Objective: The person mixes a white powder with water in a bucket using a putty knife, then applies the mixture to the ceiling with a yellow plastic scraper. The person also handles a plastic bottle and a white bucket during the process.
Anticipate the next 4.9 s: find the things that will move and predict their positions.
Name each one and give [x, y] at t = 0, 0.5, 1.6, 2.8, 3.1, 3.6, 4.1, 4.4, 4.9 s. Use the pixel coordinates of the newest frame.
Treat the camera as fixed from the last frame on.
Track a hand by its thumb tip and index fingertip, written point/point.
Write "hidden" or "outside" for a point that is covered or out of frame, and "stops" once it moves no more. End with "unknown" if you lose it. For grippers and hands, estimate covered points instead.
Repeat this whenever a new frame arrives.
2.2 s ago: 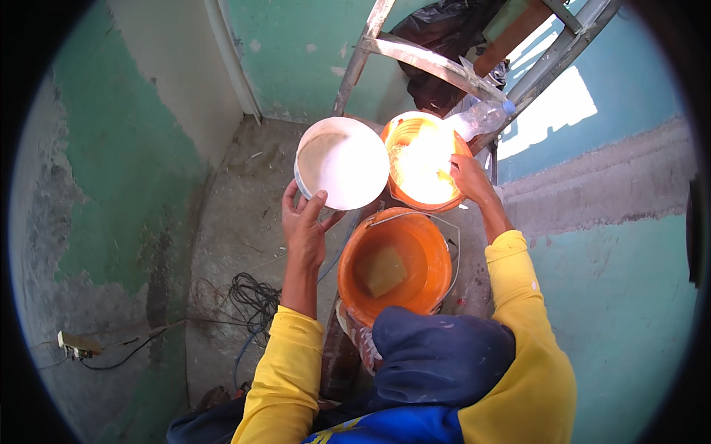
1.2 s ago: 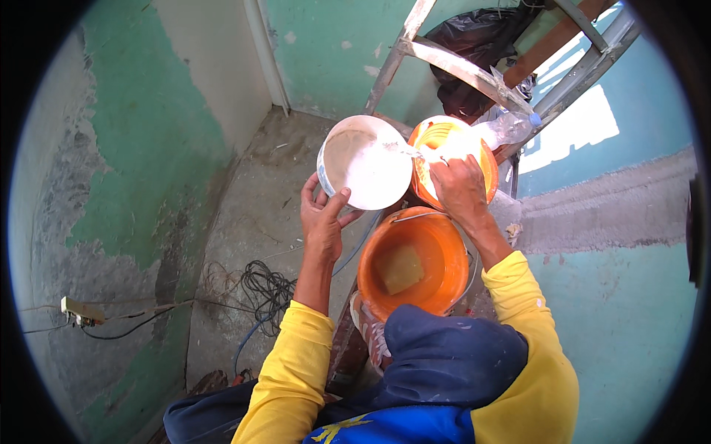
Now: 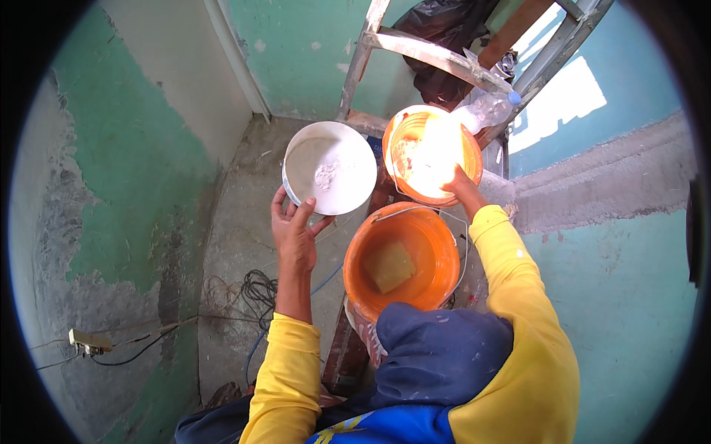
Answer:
small white plastic bucket: [330, 169] [342, 161] [316, 172] [332, 164] [345, 159] [334, 166] [328, 167] [315, 172] [318, 175]
metal putty knife: hidden hidden [381, 156] hidden hidden [386, 142] [369, 161] hidden hidden
left hand: [311, 199]/[288, 187] [326, 190]/[301, 179] [302, 204]/[278, 192] [317, 194]/[293, 182] [330, 188]/[304, 177] [319, 196]/[295, 184] [313, 199]/[287, 187] [301, 203]/[276, 191] [299, 207]/[277, 194]
right hand: [436, 177]/[433, 166] [462, 164]/[458, 160] [396, 167]/[397, 153] [458, 165]/[456, 160] [457, 159]/[455, 152] [399, 156]/[402, 153] [397, 165]/[393, 157] [459, 156]/[455, 153] [437, 174]/[435, 163]

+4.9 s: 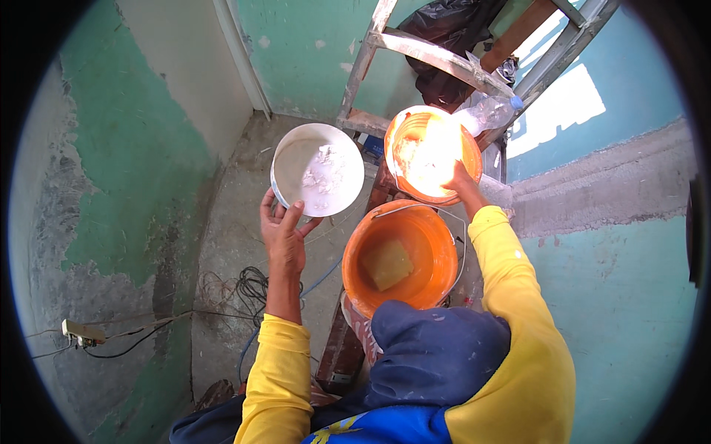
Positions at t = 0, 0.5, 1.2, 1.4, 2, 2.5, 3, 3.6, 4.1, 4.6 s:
small white plastic bucket: [318, 170] [337, 160] [319, 167] [317, 167] [315, 166] [317, 167] [318, 169] [323, 169] [317, 170] [307, 176]
metal putty knife: hidden hidden [362, 173] [360, 172] [366, 161] [368, 160] hidden hidden [397, 146] [354, 149]
left hand: [299, 202]/[276, 188] [319, 190]/[295, 177] [306, 200]/[280, 185] [304, 201]/[277, 186] [301, 201]/[277, 187] [302, 200]/[278, 187] [300, 203]/[277, 190] [305, 202]/[284, 188] [302, 203]/[283, 189] [295, 210]/[274, 196]
right hand: [435, 174]/[433, 163] [458, 156]/[457, 150] [383, 174]/[378, 167] [379, 176]/[373, 168] [392, 170]/[385, 158] [389, 169]/[386, 155] [456, 161]/[455, 158] [448, 163]/[451, 158] [420, 154]/[416, 147] [380, 156]/[376, 148]

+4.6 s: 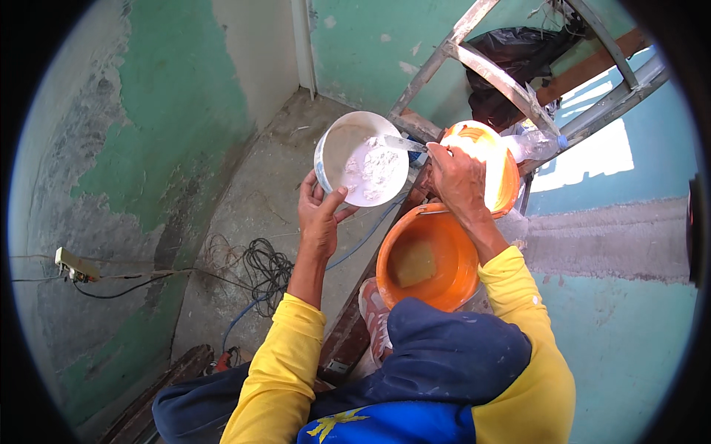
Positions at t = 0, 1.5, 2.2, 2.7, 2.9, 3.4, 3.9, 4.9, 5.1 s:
metal putty knife: [413, 145] hidden hidden [402, 180] [406, 170] [387, 192] [399, 155] [414, 147] [473, 142]
right hand: [436, 158]/[434, 150] [483, 183]/[486, 177] [494, 171]/[495, 171] [422, 184]/[421, 179] [425, 180]/[425, 175] [412, 192]/[412, 186] [419, 165]/[419, 160] [438, 155]/[438, 151] [492, 160]/[492, 157]

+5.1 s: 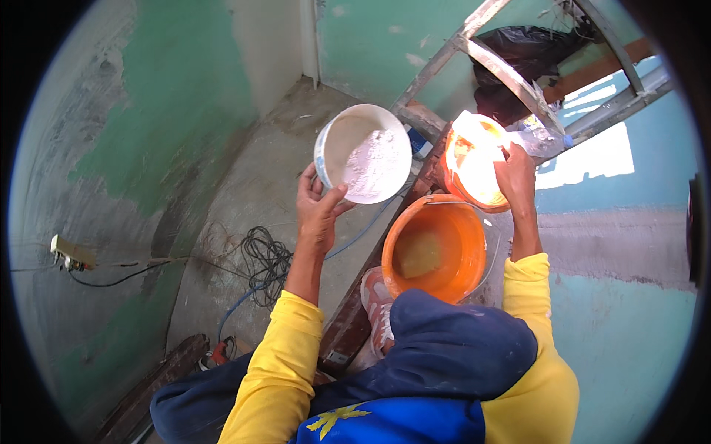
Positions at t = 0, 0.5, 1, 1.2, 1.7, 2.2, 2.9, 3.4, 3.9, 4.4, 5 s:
small white plastic bucket: [363, 154] [357, 156] [371, 155] [373, 155] [364, 153] [365, 156] [371, 158] [367, 156] [368, 157] [368, 156] [304, 161]
metal putty knife: [480, 135] [471, 143] [461, 150] [457, 153] [416, 165] [417, 157] [405, 138] [409, 153] [403, 153] [405, 170] [377, 127]
left hand: [344, 186]/[321, 163] [341, 186]/[319, 163] [348, 184]/[327, 161] [351, 185]/[327, 162] [345, 185]/[321, 160] [346, 187]/[323, 163] [351, 189]/[328, 164] [350, 188]/[326, 164] [351, 189]/[327, 164] [349, 188]/[324, 163] [263, 195]/[257, 162]
right hand: [499, 154]/[498, 151] [479, 180]/[480, 174] [502, 173]/[502, 173] [475, 165]/[474, 161] [438, 165]/[439, 157] [439, 160]/[438, 153] [431, 144]/[429, 138] [434, 159]/[432, 156] [428, 161]/[427, 158] [429, 173]/[429, 168] [409, 160]/[398, 136]

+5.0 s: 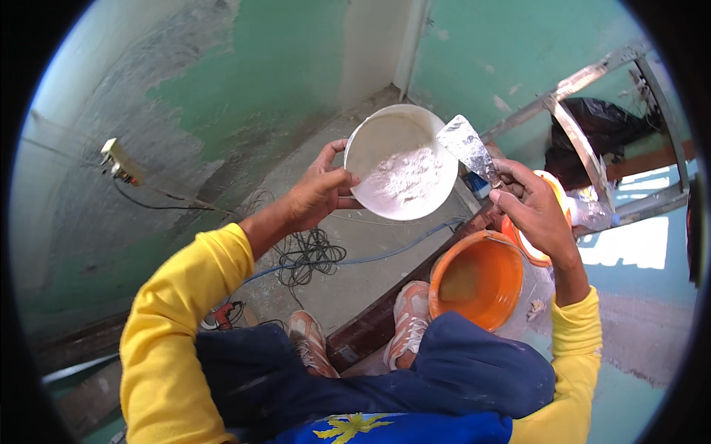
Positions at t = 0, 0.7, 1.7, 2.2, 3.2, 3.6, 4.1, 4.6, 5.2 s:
small white plastic bucket: [401, 162] [294, 229] [288, 234] [288, 233] [291, 233] stops
metal putty knife: [475, 155] [314, 247] [304, 225] [295, 244] [285, 246] [295, 223] [303, 208] [298, 233] [284, 227]
left hand: [357, 178]/[353, 147] [279, 257]/[276, 234] [278, 262]/[273, 240] [277, 262]/[273, 239] [281, 262]/[278, 239] [280, 261]/[276, 239] [280, 263]/[274, 240] [280, 265]/[276, 241] [286, 263]/[281, 240]
right hand: [494, 192]/[489, 170] [326, 253]/[323, 240] [318, 236]/[313, 225] [316, 247]/[308, 238] [307, 250]/[301, 242] [316, 235]/[312, 230] [321, 225]/[317, 218] [310, 239]/[309, 232] [304, 245]/[301, 237]

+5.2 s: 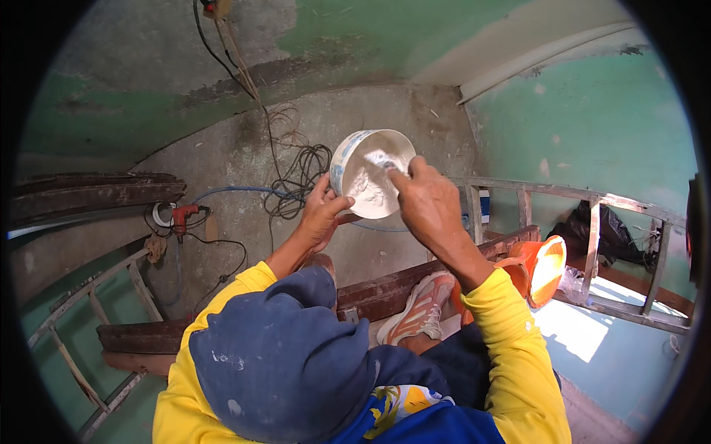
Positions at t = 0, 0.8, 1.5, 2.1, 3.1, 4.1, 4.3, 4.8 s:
small white plastic bucket: [373, 174] [366, 167] [368, 164] [367, 163] [372, 164] [364, 155] stops
metal putty knife: [386, 164] [396, 157] [381, 190] [388, 169] [370, 189] [377, 185] [394, 147] [407, 148]
left hand: [352, 200]/[345, 171] [344, 194]/[335, 165] [343, 193]/[337, 163] [344, 192]/[336, 162] [347, 193]/[340, 164] [341, 185]/[334, 157] stops
right hand: [399, 195]/[398, 185] [416, 187]/[409, 170] [407, 195]/[400, 185] [413, 189]/[406, 175] [392, 192]/[387, 184] [402, 195]/[390, 179] [410, 180]/[402, 163] [433, 169]/[423, 156]

